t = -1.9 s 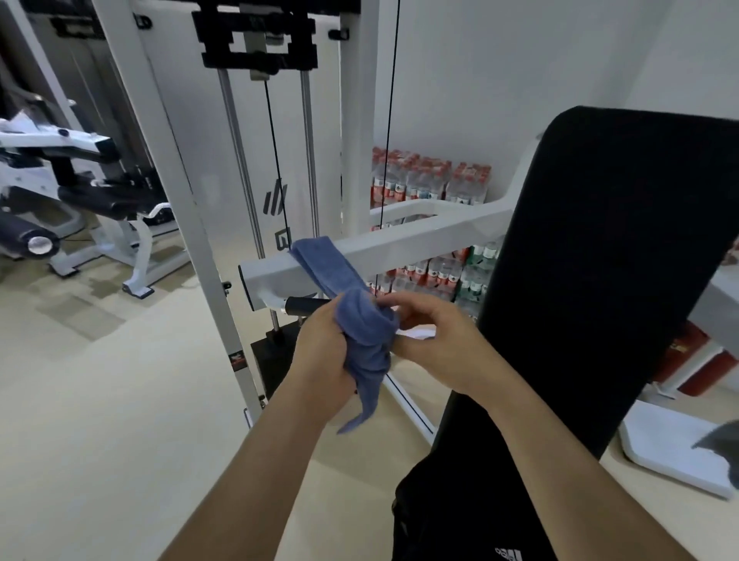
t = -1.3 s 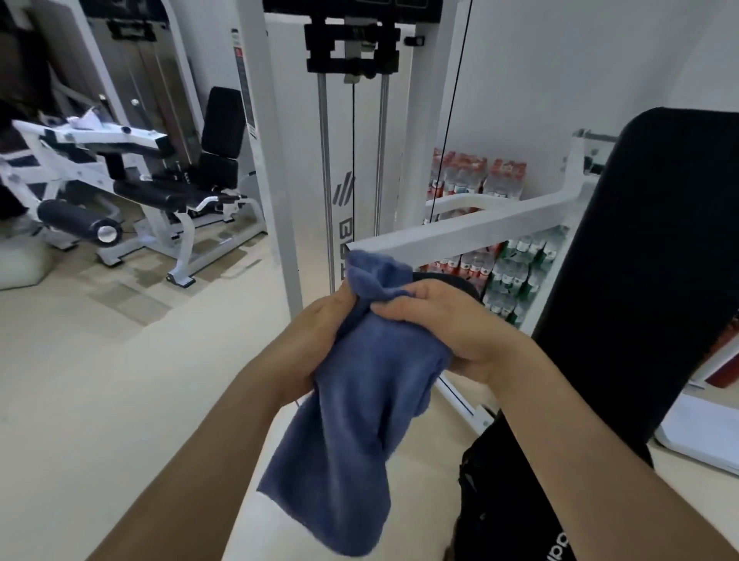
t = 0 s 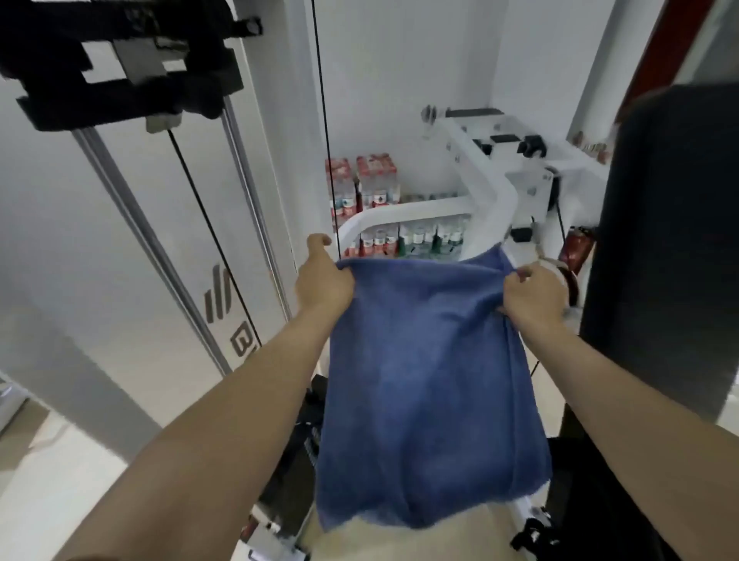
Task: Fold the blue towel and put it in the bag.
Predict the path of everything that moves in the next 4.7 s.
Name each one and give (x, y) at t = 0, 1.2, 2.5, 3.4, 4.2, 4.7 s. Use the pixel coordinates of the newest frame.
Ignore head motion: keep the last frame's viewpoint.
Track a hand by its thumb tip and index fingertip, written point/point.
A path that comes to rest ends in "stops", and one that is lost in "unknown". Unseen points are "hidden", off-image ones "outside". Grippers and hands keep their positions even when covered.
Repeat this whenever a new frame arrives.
blue towel: (427, 387) (459, 457) (495, 451) (441, 450) (404, 410) (421, 434)
left hand: (344, 273)/(330, 240) (378, 438)/(401, 436) outside (364, 397)/(362, 425) (344, 302)/(360, 279) (359, 297)/(378, 274)
right hand: (517, 277)/(511, 281) (428, 544)/(415, 441) (599, 404)/(589, 414) (436, 341)/(432, 345) (411, 303)/(411, 291) (397, 287)/(407, 302)

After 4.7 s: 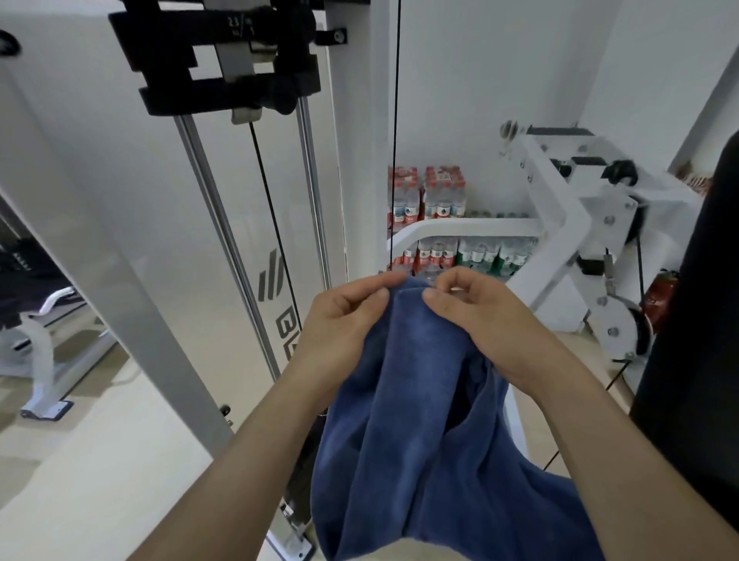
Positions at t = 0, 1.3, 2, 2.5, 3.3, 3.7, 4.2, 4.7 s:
blue towel: (421, 440) (428, 454) (470, 308) (417, 193) (429, 418) (452, 435) (449, 424) (454, 435)
left hand: (385, 293)/(406, 273) (408, 293)/(423, 279) (305, 304)/(320, 301) (175, 86)/(211, 99) (334, 286)/(339, 290) (357, 354)/(350, 349) (327, 453)/(336, 442) (303, 494)/(324, 482)
right hand: (424, 290)/(431, 305) (414, 296)/(402, 273) (601, 60)/(569, 110) (646, 28)/(604, 59) (530, 308)/(523, 321) (504, 332)/(516, 302) (458, 538)/(450, 499) (515, 510)/(504, 507)

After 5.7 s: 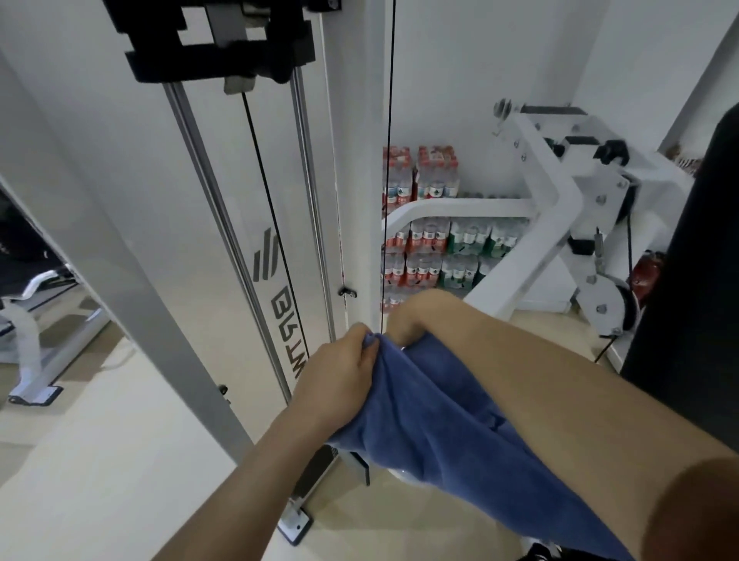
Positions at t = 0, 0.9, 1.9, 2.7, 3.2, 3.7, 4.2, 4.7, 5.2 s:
blue towel: (450, 434) (440, 411) (583, 402) (450, 423) (440, 379) (446, 400) (468, 413) (487, 441) (456, 389)
left hand: (375, 332)/(373, 347) (367, 337)/(378, 333) (548, 287)/(466, 304) (429, 248)/(415, 221) (415, 250)/(400, 262) (421, 358)/(393, 308) (418, 471)/(445, 436) (432, 496)/(441, 474) (432, 339)/(413, 358)
right hand: (385, 348)/(402, 349) (379, 306)/(379, 305) (593, 213)/(614, 203) (510, 255)/(517, 266) (490, 258)/(489, 259) (455, 337)/(483, 295) (491, 401)/(480, 408) (546, 518)/(544, 517) (482, 370)/(478, 361)

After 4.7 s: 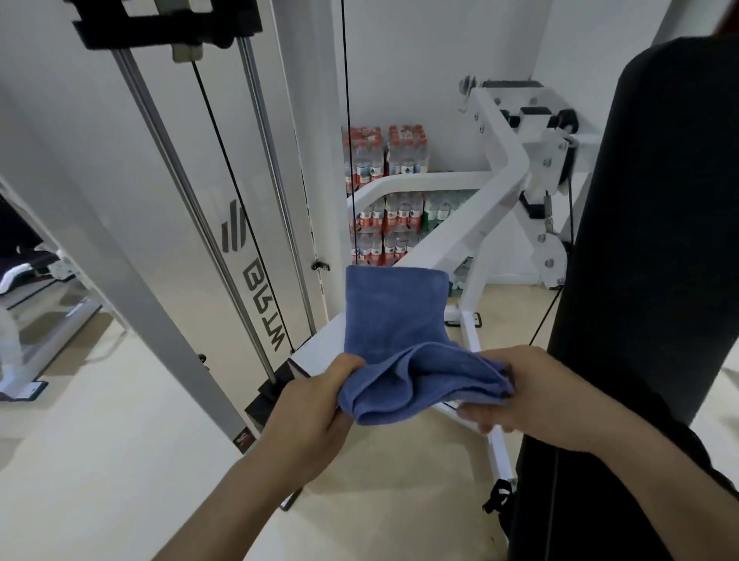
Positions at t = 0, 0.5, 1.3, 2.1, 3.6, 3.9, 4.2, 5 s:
blue towel: (410, 347) (400, 324) (430, 321) outside (733, 489) (670, 518) (678, 552) (641, 550)
black Adidas backpack: (589, 509) (589, 509) (589, 509) (589, 509) (592, 534) (601, 527) (608, 532) (627, 523)
left hand: (363, 392)/(372, 376) (376, 279)/(361, 298) (437, 256)/(443, 252) (588, 460)/(560, 393) outside outside outside (653, 429)/(635, 414)
right hand: (459, 405)/(453, 399) (424, 307)/(423, 302) (432, 307)/(404, 260) outside/(678, 544) outside/(728, 464) (711, 532)/(690, 504) (715, 555)/(684, 559) outside

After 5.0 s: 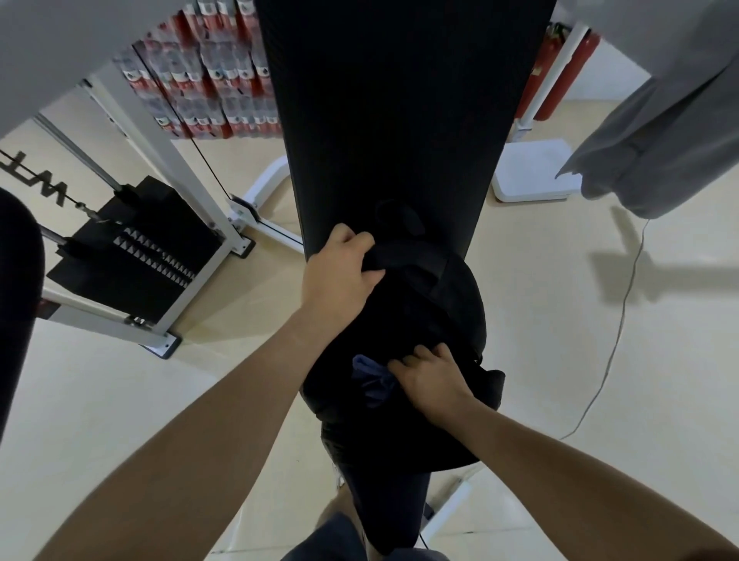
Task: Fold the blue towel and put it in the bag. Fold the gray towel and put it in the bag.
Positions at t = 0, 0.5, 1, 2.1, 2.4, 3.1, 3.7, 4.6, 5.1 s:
gray towel: (667, 133) (667, 133) (667, 133) (637, 122) (578, 94) (414, 202) (420, 285) (515, 320) (512, 385)
left hand: (379, 269)/(366, 253) (374, 281)/(373, 245) (542, 157)/(582, 137) outside unknown
right hand: (418, 398)/(412, 386) (440, 339)/(440, 343) (668, 95)/(657, 63) outside outside outside (616, 261)/(637, 288) unknown

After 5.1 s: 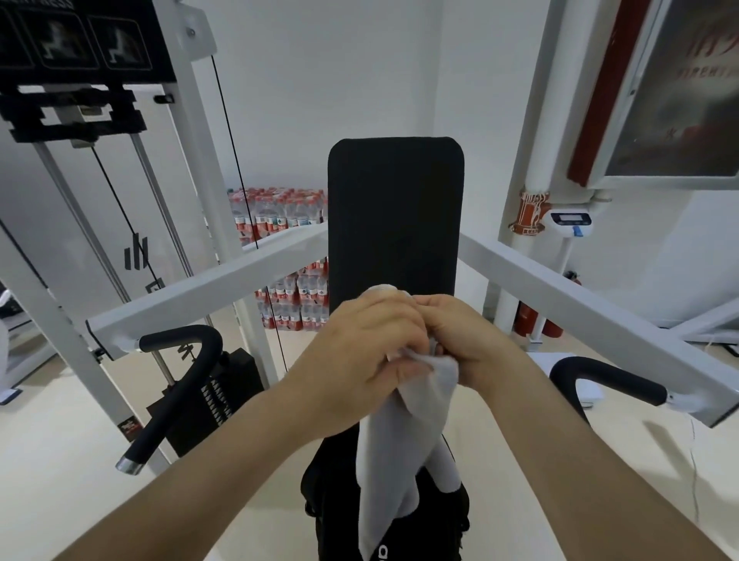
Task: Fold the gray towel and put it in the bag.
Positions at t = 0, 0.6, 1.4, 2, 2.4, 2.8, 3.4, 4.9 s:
gray towel: (404, 434) (388, 411) (392, 422) (425, 375) (401, 336) (379, 368) (382, 384) (198, 441)
left hand: (426, 354)/(427, 353) (414, 309)/(415, 290) (421, 293)/(419, 280) (399, 384)/(377, 374) (313, 316)/(304, 326) (290, 309)/(289, 307) (291, 376)/(324, 335) (265, 287)/(273, 281)
right hand: (386, 307)/(378, 322) (404, 277)/(391, 305) (413, 262)/(394, 306) (481, 225)/(467, 243) (508, 263)/(498, 279) (487, 257)/(477, 275) (489, 285)/(481, 283) (270, 276)/(231, 291)

